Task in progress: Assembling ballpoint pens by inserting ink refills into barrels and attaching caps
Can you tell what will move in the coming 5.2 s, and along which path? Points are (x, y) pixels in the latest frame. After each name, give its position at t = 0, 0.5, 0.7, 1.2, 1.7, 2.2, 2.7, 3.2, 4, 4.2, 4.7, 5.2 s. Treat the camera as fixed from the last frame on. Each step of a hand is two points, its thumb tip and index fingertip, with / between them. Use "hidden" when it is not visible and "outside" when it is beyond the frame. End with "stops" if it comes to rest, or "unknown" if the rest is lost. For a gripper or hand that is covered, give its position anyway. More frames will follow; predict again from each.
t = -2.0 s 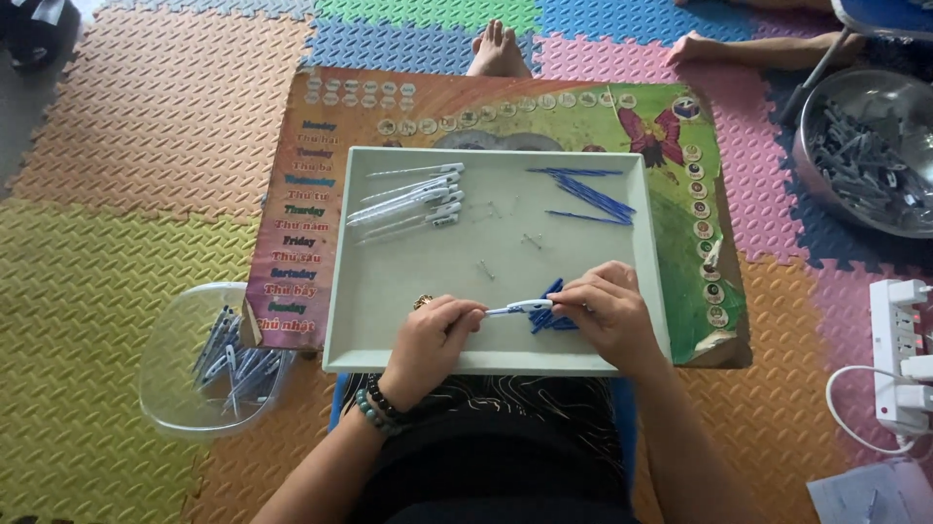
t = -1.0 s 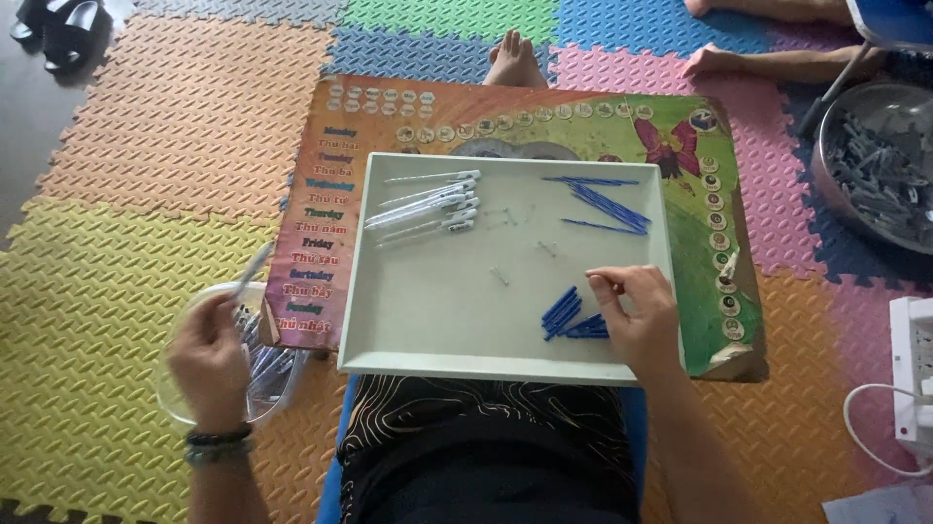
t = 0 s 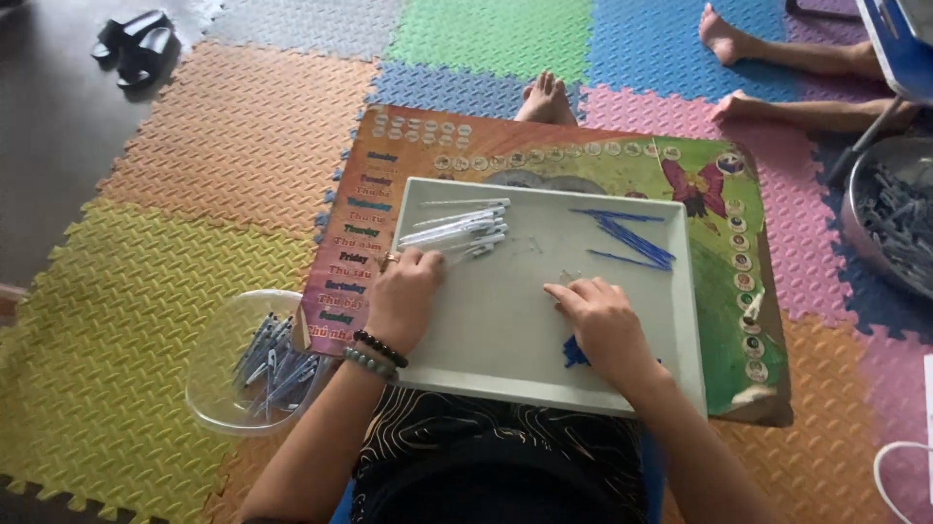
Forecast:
clear pen barrel with white clip: hidden (515, 286) (523, 297) (521, 293) (540, 276) (541, 278) (539, 304) (534, 297) (518, 304) (519, 306) (525, 313) (516, 298)
small metal spring: (548, 275) (563, 266) (576, 276) (567, 275) (556, 284) (566, 275) (584, 275) hidden hidden hidden hidden hidden
thin blue ink refill: (625, 261) (625, 261) (625, 261) (625, 261) (625, 261) (625, 261) (626, 256) (627, 252) (602, 278) (599, 285) (597, 289) (527, 292)
left hand: (435, 270)/(440, 260) (499, 311)/(507, 293) (499, 321)/(517, 303) (502, 316)/(511, 300) (545, 309)/(543, 303) (537, 303)/(543, 293) (526, 320)/(537, 307) (517, 318)/(530, 302) (508, 323)/(514, 303) (508, 323)/(515, 303) (513, 328)/(525, 308) (502, 319)/(511, 298)
right hand: (556, 304)/(549, 290) (575, 291)/(571, 267) (588, 277)/(584, 255) (584, 281)/(581, 258) (561, 279)/(560, 264) (577, 276)/(582, 261) (589, 269)/(604, 248) (578, 281)/(582, 263) (620, 278)/(624, 271) (616, 284)/(622, 274) (621, 277)/(616, 270) (614, 292)/(606, 272)

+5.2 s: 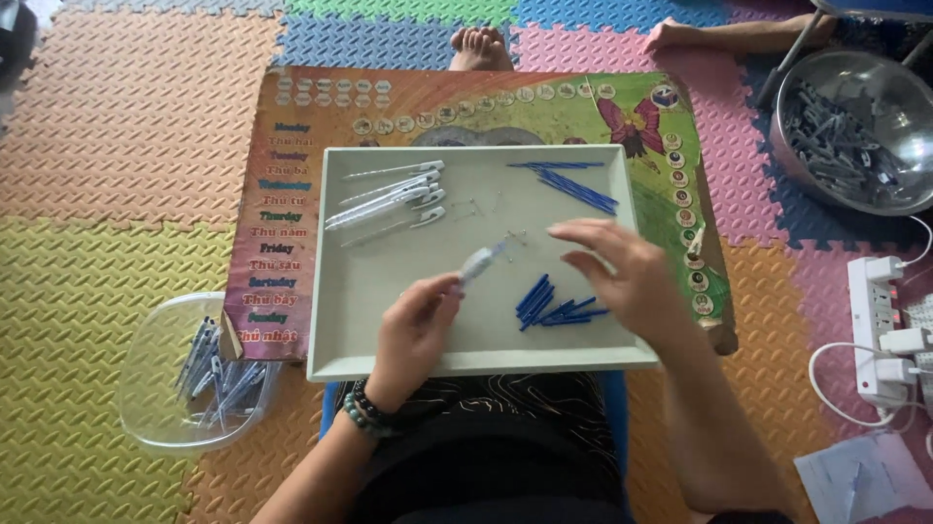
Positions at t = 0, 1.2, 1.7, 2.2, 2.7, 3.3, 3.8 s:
clear pen barrel with white clip: (465, 275) (488, 295) stops
short blue pen plunger: hidden (553, 276) (553, 279) (540, 271) (535, 270) (526, 271) hidden
left hand: (453, 298)/(460, 275) (472, 310)/(486, 292) (474, 313)/(489, 295) (470, 311)/(483, 291) (470, 313)/(483, 291) stops
right hand: (564, 257)/(554, 238) (579, 271)/(578, 266) (573, 274)/(574, 269) (553, 268)/(553, 256) (545, 270)/(552, 256) (534, 270)/(528, 260) (527, 270)/(522, 269)

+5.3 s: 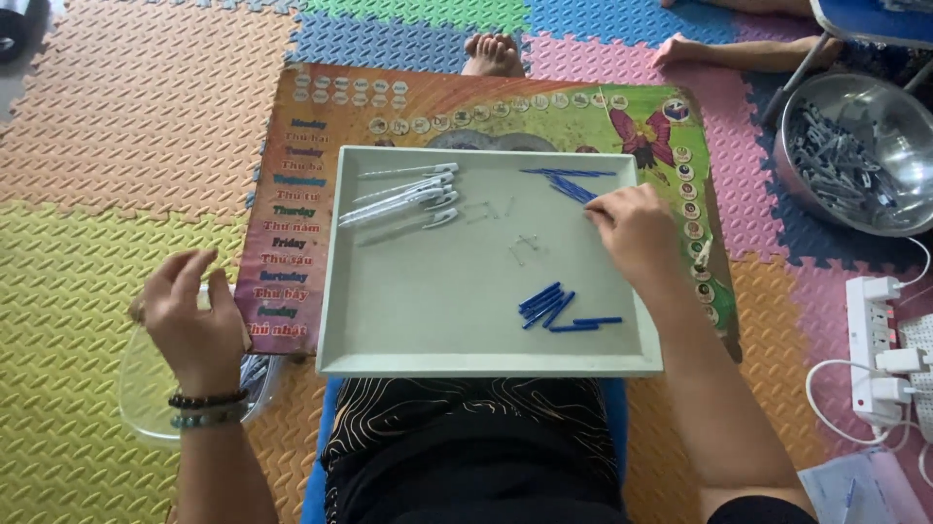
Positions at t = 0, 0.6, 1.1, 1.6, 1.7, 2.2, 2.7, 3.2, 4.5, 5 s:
clear pen barrel with white clip: hidden (400, 201) (465, 251) (467, 265) (467, 272) (472, 279) stops
thin blue ink refill: hidden hidden (563, 215) (555, 243) (544, 240) (538, 237) (537, 238) (537, 236) (555, 255) (555, 258)
left hand: (216, 274)/(213, 252) (376, 221)/(387, 202) (455, 273)/(461, 255) (454, 287)/(457, 269) (455, 293)/(457, 273) (455, 299)/(462, 282) (454, 300)/(463, 284) (457, 302)/(466, 286) (456, 300)/(463, 284) (452, 300)/(449, 261)
right hand: (591, 214)/(591, 209) (590, 213)/(594, 210) (583, 221)/(576, 213) (557, 250)/(559, 239) (521, 256)/(526, 251) (523, 249)/(526, 242) (524, 255)/(523, 244) (524, 261)/(520, 244) (571, 253)/(574, 247) (574, 253)/(577, 246)

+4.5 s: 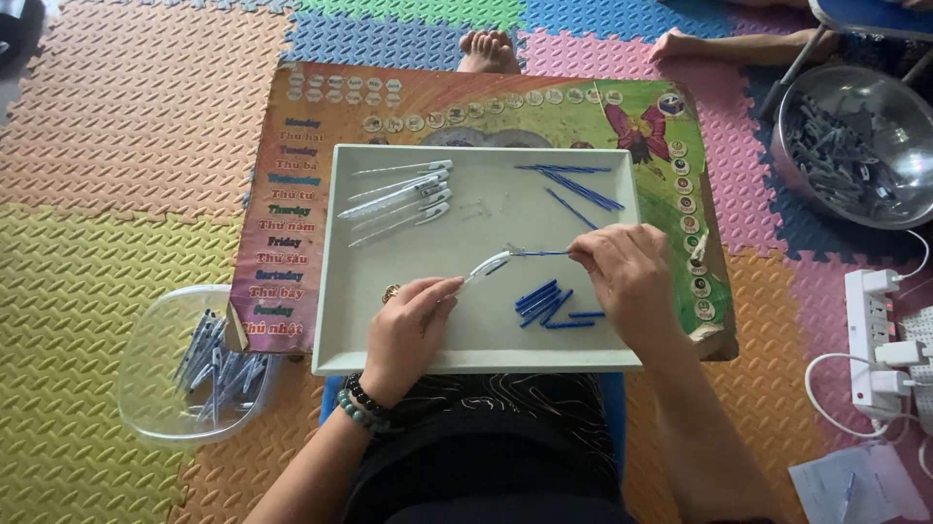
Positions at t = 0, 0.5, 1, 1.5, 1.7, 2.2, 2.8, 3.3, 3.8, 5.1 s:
clear pen barrel with white clip: (469, 278) (465, 282) (465, 282) (474, 288) (474, 287) (468, 282) (480, 292) stops
thin blue ink refill: (551, 253) (551, 256) (551, 257) (541, 261) (496, 277) hidden hidden hidden hidden hidden
short blue pen plunger: (589, 314) (589, 314) (589, 314) (589, 314) (587, 314) (584, 313) (551, 277) (546, 281) (533, 269) (537, 278)
left hand: (452, 298)/(460, 282) (448, 298)/(445, 260) (445, 298)/(444, 260) (454, 302)/(458, 270) (456, 304)/(460, 272) (453, 296)/(459, 272) (461, 304)/(475, 289) stops
right hand: (567, 251)/(569, 244) (570, 251)/(572, 244) (570, 254)/(573, 245) (556, 248)/(558, 242) (524, 270)/(514, 253) (600, 313)/(605, 307) (572, 279)/(569, 274) (566, 276)/(561, 272) (544, 265)/(548, 260) (546, 265)/(553, 282)

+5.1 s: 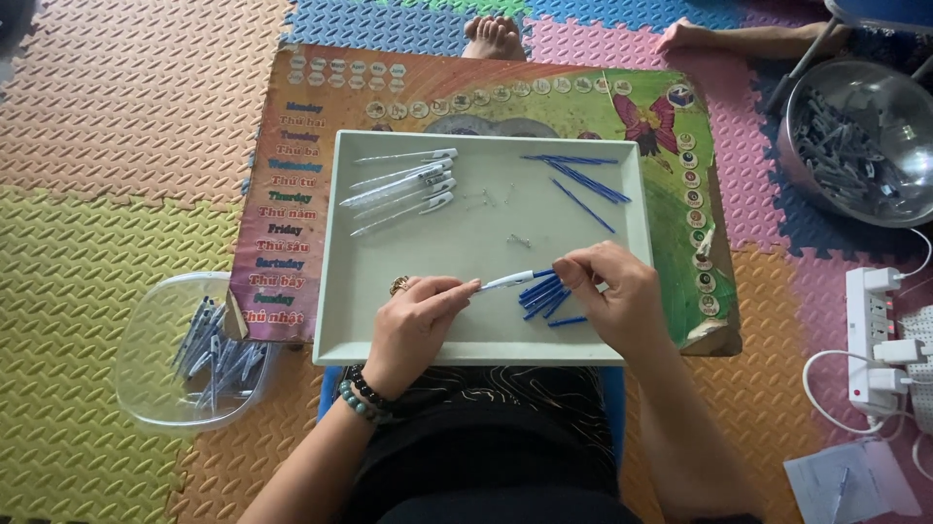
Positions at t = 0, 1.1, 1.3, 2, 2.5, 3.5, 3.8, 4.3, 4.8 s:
clear pen barrel with white clip: (487, 287) (487, 288) (485, 288) (486, 289) (487, 290) (489, 291) (486, 286) (184, 291) hidden
left hand: (464, 297)/(479, 283) (457, 304)/(482, 284) (459, 304)/(479, 284) (463, 303)/(478, 289) (460, 302)/(480, 288) (461, 307)/(483, 289) (455, 303)/(475, 286) (179, 328)/(173, 309) (321, 226)/(321, 212)
right hand: (553, 259)/(560, 277) (551, 277)/(547, 267) (539, 279)/(544, 275) (537, 279)/(537, 277) (539, 273)/(544, 287) (535, 274)/(548, 297) (537, 267)/(540, 284) (526, 241)/(525, 226) (524, 239)/(528, 230)

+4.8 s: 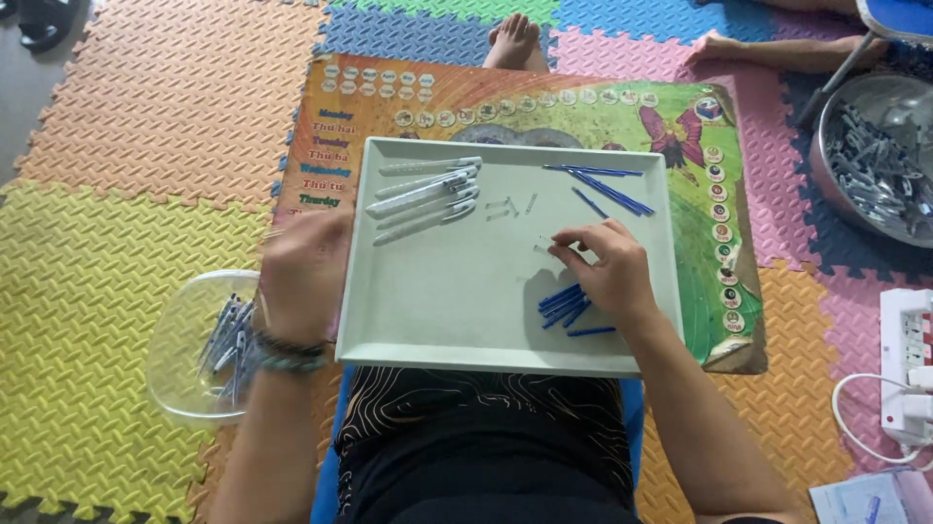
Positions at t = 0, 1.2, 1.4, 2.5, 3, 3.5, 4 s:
clear pen barrel with white clip: (426, 224) (514, 278) (514, 279) (501, 266) (506, 269) (507, 273) (516, 278)
small metal spring: (547, 245) (569, 249) (569, 250) hidden hidden hidden hidden
thin blue ink refill: (596, 210) (596, 210) (596, 210) (600, 215) (587, 229) (586, 236) (577, 246)
left hand: (355, 227)/(356, 213) (486, 296)/(504, 279) (485, 297)/(505, 279) (483, 288)/(491, 272) (484, 289)/(497, 272) (485, 292)/(498, 275) (489, 297)/(503, 280)
right hand: (551, 247)/(556, 238) (578, 242)/(576, 241) (578, 243)/(576, 241) (615, 234)/(619, 228) (612, 224)/(610, 218) (615, 224)/(608, 222) (607, 233)/(593, 231)

